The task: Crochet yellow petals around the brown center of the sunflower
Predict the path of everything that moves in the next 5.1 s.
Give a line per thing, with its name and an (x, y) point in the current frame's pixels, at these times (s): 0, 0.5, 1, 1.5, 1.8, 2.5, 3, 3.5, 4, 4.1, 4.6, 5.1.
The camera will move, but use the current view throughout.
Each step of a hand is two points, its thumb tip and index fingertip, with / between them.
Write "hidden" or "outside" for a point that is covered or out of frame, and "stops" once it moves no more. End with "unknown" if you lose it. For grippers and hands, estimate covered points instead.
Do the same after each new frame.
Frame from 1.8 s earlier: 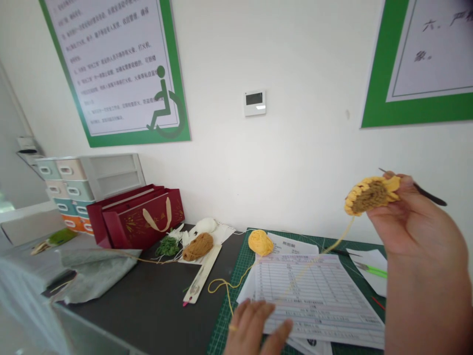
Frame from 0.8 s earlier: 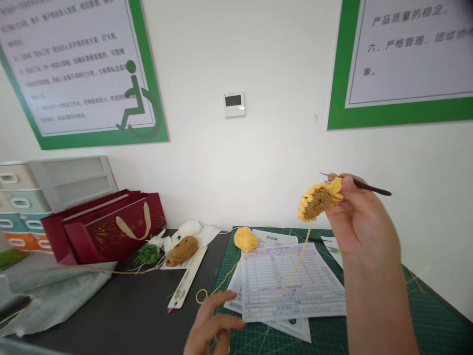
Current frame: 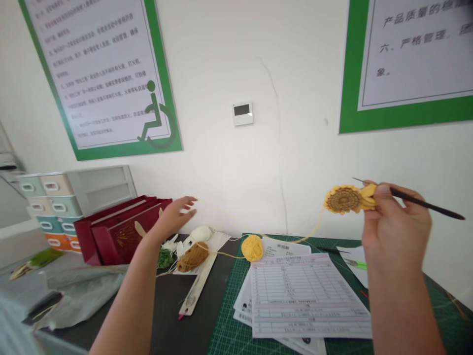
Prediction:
crocheted sunflower: (347, 199) (350, 201) (325, 199) (293, 212) (291, 216) (285, 227) (290, 238) (283, 231) (293, 240) (290, 241) (280, 228) (283, 229)
dark-handled crochet hook: (406, 198) (401, 197) (370, 192) (329, 191) (327, 191) (313, 193) (308, 197) stops
right hand: (377, 184)/(390, 186) (384, 182)/(383, 180) (350, 180)/(353, 185) (312, 186)/(315, 190) (310, 187)/(313, 190) (298, 195)/(300, 198) (292, 202)/(296, 202) (292, 199)/(294, 202) (292, 201)/(295, 203) (292, 200)/(295, 203) (293, 201)/(296, 203) (295, 195)/(296, 200)

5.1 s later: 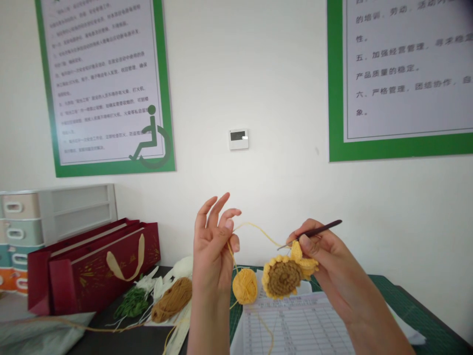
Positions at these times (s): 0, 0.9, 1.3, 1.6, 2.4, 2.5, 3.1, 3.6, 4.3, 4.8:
crocheted sunflower: (285, 275) (279, 271) (283, 270) (279, 254) (264, 260) (272, 274) (278, 288) (271, 286) (267, 271) (268, 274)
dark-handled crochet hook: (311, 233) (310, 233) (319, 232) (326, 238) (321, 284) (315, 283) (336, 248) (307, 240) (317, 240) (314, 241)
left hand: (235, 220)/(216, 202) (258, 223)/(254, 195) (255, 223)/(258, 245) (308, 251)/(262, 197) (294, 242)/(249, 206) (297, 248)/(261, 212) (308, 280)/(256, 200) (311, 280)/(278, 216) (291, 257)/(257, 209) (290, 259)/(249, 210)
right hand: (297, 232)/(298, 237) (294, 235)/(295, 237) (302, 232)/(304, 234) (301, 235)/(305, 233) (290, 261)/(289, 257) (291, 266)/(293, 260) (326, 251)/(316, 257) (303, 233)/(304, 260) (296, 240)/(295, 242) (289, 243)/(289, 247)

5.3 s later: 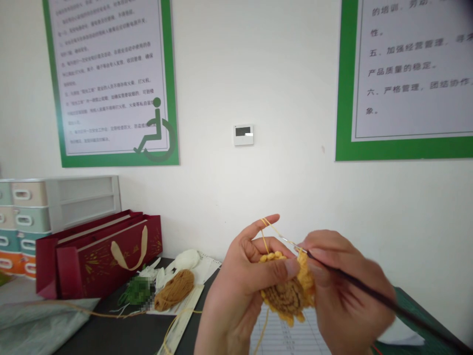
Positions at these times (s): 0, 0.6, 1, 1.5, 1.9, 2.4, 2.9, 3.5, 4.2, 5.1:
crocheted sunflower: (285, 286) (277, 276) (278, 280) (276, 273) (282, 268) (270, 265) (277, 266) (282, 288) (272, 269) (276, 257)
dark-handled crochet hook: (358, 286) (336, 235) (364, 242) (361, 294) (323, 287) (340, 233) (342, 289) (328, 241) (330, 244) (334, 241)
left hand: (309, 266)/(275, 217) (305, 268)/(275, 217) (308, 265)/(278, 220) (304, 262)/(267, 211) (304, 243)/(267, 210) (297, 256)/(272, 212) (306, 255)/(278, 213) (306, 283)/(296, 233) (299, 258)/(277, 218) (314, 259)/(275, 209)
right hand: (311, 258)/(312, 258) (324, 240)/(318, 242) (336, 249)/(328, 251) (305, 267)/(306, 268) (301, 256)/(300, 266) (324, 231)/(319, 250) (304, 254)/(303, 258) (328, 231)/(324, 255) (298, 243)/(296, 245) (301, 238)/(304, 237)

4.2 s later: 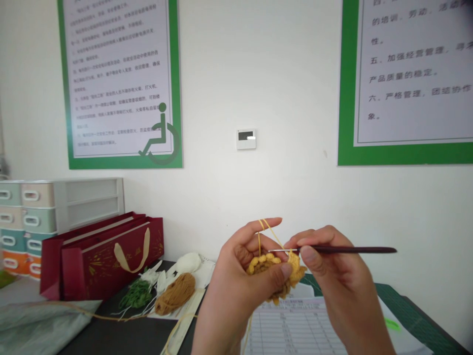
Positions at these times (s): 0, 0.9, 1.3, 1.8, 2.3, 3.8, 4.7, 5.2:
crocheted sunflower: (275, 273) (279, 262) (274, 262) (280, 277) (275, 278) (275, 275) (273, 259) (270, 265)
dark-handled crochet hook: (333, 249) (337, 247) (331, 247) (340, 292) (340, 242) (389, 280) (318, 291) (356, 242)
left hand: (302, 263)/(280, 223) (317, 264)/(278, 213) (308, 253)/(268, 208) (314, 265)/(284, 217) (310, 270)/(285, 227) (311, 269)/(288, 233) (302, 246)/(275, 217) (304, 261)/(287, 233)
right hand: (301, 248)/(299, 250) (303, 243)/(307, 242) (303, 243)/(303, 243) (308, 262)/(315, 259) (328, 244)/(323, 247) (332, 270)/(329, 272) (305, 257)/(302, 266) (333, 241)/(327, 256)

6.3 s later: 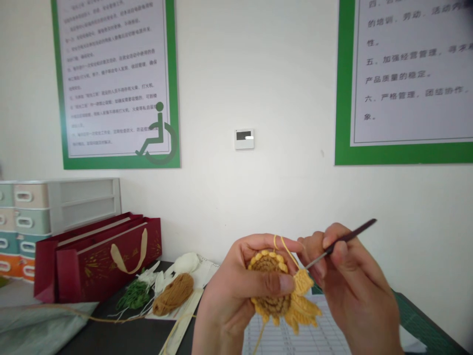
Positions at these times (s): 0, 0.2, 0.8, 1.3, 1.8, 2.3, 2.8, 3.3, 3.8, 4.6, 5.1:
crocheted sunflower: (277, 288) (269, 272) (270, 266) (285, 284) (272, 270) (272, 263) (273, 264) (279, 262) (277, 256) (281, 257) (276, 255)
dark-handled crochet hook: (338, 244) (314, 242) (332, 245) (360, 294) (316, 241) (337, 250) (339, 248) (344, 246) (353, 251) (360, 256) (356, 255)
left hand: (304, 285)/(296, 248) (305, 270)/(296, 248) (312, 260)/(288, 232) (320, 281)/(302, 239) (308, 265)/(292, 255) (303, 259)/(285, 234) (306, 258)/(287, 232) (292, 242)/(276, 210) (315, 253)/(271, 205) (317, 251)/(270, 206) (310, 244)/(263, 204)
right hand: (336, 242)/(330, 256) (311, 236)/(308, 258) (314, 242)/(313, 251) (324, 275)/(325, 282) (309, 236)/(309, 259) (295, 244)/(297, 247) (298, 245)/(302, 244) (304, 241)/(307, 241) (309, 243)/(315, 241) (315, 239)/(322, 239) (314, 243)/(320, 244)

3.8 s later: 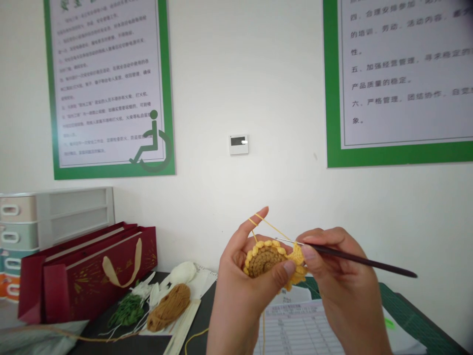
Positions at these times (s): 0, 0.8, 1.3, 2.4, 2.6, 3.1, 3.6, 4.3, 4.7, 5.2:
crocheted sunflower: (271, 263) (274, 264) (269, 263) (271, 273) (269, 273) (264, 271) (263, 268) (260, 268) (265, 264) (261, 265)
dark-handled crochet hook: (344, 255) (350, 260) (346, 260) (336, 257) (338, 247) (343, 243) (379, 277) (338, 307) (311, 300) (363, 301)
left hand: (306, 260)/(264, 211) (309, 257)/(263, 213) (301, 250)/(256, 211) (304, 276)/(269, 215) (307, 276)/(272, 220) (297, 269)/(272, 228) (296, 266)/(272, 228) (297, 262)/(264, 222) (299, 257)/(267, 222) (286, 259)/(269, 223)
right hand: (302, 249)/(308, 246) (308, 244)/(314, 245) (306, 249)/(312, 249) (321, 256)/(314, 258) (328, 250)/(318, 254) (326, 253)/(319, 254) (318, 269)/(312, 272) (299, 277)/(297, 275) (299, 270)/(294, 281) (311, 270)/(306, 272)

